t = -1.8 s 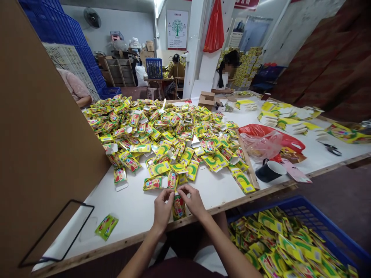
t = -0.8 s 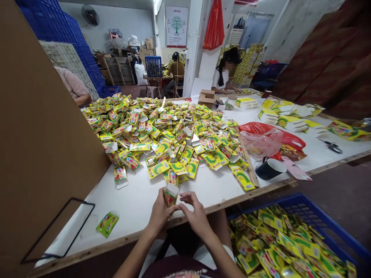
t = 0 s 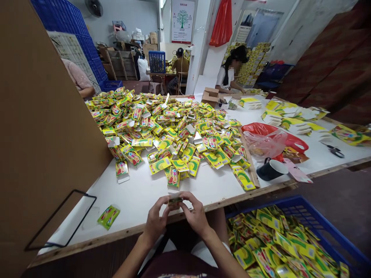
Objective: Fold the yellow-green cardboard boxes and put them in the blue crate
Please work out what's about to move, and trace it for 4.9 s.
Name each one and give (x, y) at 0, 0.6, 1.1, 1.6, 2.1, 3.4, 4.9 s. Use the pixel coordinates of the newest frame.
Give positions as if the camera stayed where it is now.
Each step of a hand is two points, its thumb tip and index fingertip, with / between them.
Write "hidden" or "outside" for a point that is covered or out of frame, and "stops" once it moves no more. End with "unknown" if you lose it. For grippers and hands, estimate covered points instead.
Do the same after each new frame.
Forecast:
yellow-green cardboard box: (174, 176) (174, 176) (174, 176) (174, 176) (174, 176) (177, 205) (175, 201)
left hand: (168, 207)/(168, 198) (169, 194)/(169, 190) (168, 188)/(169, 188) (167, 189)/(169, 189) (169, 191)/(170, 186) (170, 208)/(170, 200) (172, 189)/(174, 189)
right hand: (182, 202)/(179, 199) (174, 191)/(171, 190) (172, 185)/(171, 187) (171, 186)/(171, 188) (188, 192)/(185, 193) (185, 209)/(184, 205) (175, 186)/(174, 190)

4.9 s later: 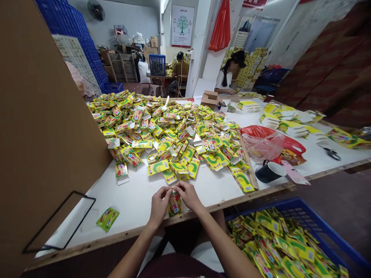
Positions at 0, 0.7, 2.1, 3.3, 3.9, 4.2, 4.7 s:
yellow-green cardboard box: (158, 167) (156, 169) (172, 206) hidden hidden hidden hidden
yellow-green cardboard box: (169, 175) (169, 175) (169, 175) (169, 169) (174, 208) (175, 210) (169, 199)
left hand: (172, 191)/(174, 190) (158, 174)/(159, 169) (170, 194)/(171, 192) (174, 175)/(175, 170) (166, 216)/(169, 207) (166, 221)/(172, 214) (166, 197)/(167, 189)
right hand: (175, 188)/(174, 191) (234, 204)/(232, 207) (174, 192)/(172, 191) (227, 216)/(225, 217) (183, 214)/(179, 210) (186, 218)/(180, 211) (176, 193)/(174, 186)

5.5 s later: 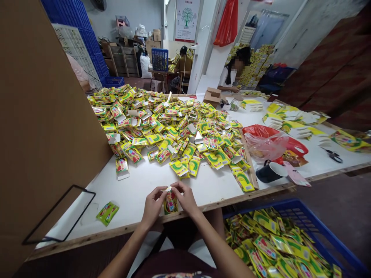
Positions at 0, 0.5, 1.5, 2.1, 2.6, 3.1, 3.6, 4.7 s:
yellow-green cardboard box: (179, 168) (179, 168) (181, 173) (174, 201) (173, 200) (174, 199) (175, 198) hidden
yellow-green cardboard box: hidden hidden (184, 167) (184, 167) (184, 167) (184, 167) (184, 167) (179, 192)
left hand: (167, 191)/(169, 189) (168, 188)/(169, 188) (175, 180)/(173, 171) (169, 201)/(173, 194) (172, 192)/(173, 187) (172, 187)/(172, 186) (171, 188)/(173, 187) (176, 193)/(173, 181)
right hand: (173, 187)/(171, 187) (173, 186)/(172, 188) (235, 203)/(233, 200) (184, 199)/(180, 194) (177, 187)/(175, 186) (176, 185)/(174, 185) (175, 185)/(175, 188) (187, 189)/(188, 181)

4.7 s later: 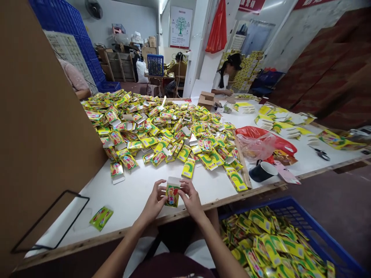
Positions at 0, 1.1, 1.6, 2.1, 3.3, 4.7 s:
yellow-green cardboard box: (172, 194) (169, 202) (169, 201) hidden hidden hidden
yellow-green cardboard box: (148, 157) (148, 157) (148, 157) (148, 155) (170, 199) hidden
left hand: (169, 195)/(166, 183) (167, 192)/(170, 188) (167, 190)/(169, 189) (163, 161)/(159, 153) (169, 191)/(168, 188) (129, 169)/(135, 158)
right hand: (180, 190)/(181, 182) (172, 189)/(169, 188) (170, 187)/(169, 189) (255, 211)/(255, 215) (176, 188)/(175, 189) (249, 210)/(248, 213)

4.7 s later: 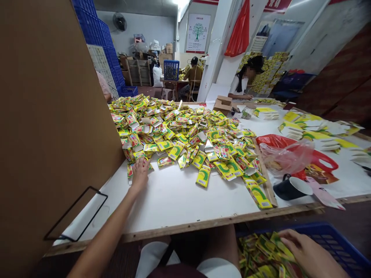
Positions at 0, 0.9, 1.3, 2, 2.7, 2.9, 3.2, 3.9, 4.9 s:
yellow-green cardboard box: (141, 165) (180, 204) (189, 221) (188, 218) (187, 218) (182, 208) (191, 201) (188, 209) (220, 207)
left hand: (145, 171)/(151, 161) (182, 196)/(178, 187) (194, 213)/(194, 205) (177, 196)/(193, 199) (176, 193)/(188, 189) (172, 189)/(186, 193) (178, 194)/(176, 192) (183, 202)/(183, 195) (182, 203)/(183, 194)
right hand: (279, 234)/(276, 236) (182, 218)/(181, 202) (193, 195)/(189, 192) (190, 209)/(186, 195) (190, 200)/(187, 195) (195, 208)/(184, 197) (190, 203)/(186, 197) (190, 198)/(188, 193) (225, 203)/(219, 200)

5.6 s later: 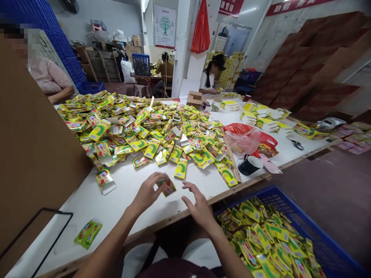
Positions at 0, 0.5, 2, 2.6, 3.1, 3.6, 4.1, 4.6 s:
yellow-green cardboard box: (166, 185) (167, 203) hidden hidden hidden hidden hidden hidden
yellow-green cardboard box: (141, 161) (141, 161) (139, 162) (163, 203) (159, 206) (156, 208) (159, 206) hidden
left hand: (165, 185)/(169, 179) (166, 202)/(165, 194) (141, 167)/(141, 159) (163, 203)/(160, 192) (159, 197)/(158, 190) (156, 195)/(158, 195) (162, 207)/(160, 195) (162, 201)/(161, 196)
right hand: (185, 197)/(183, 189) (173, 193)/(170, 194) (213, 208)/(211, 206) (169, 198)/(172, 190) (165, 192)/(163, 189) (159, 193)/(158, 195) (162, 202)/(161, 195) (220, 188)/(220, 186)

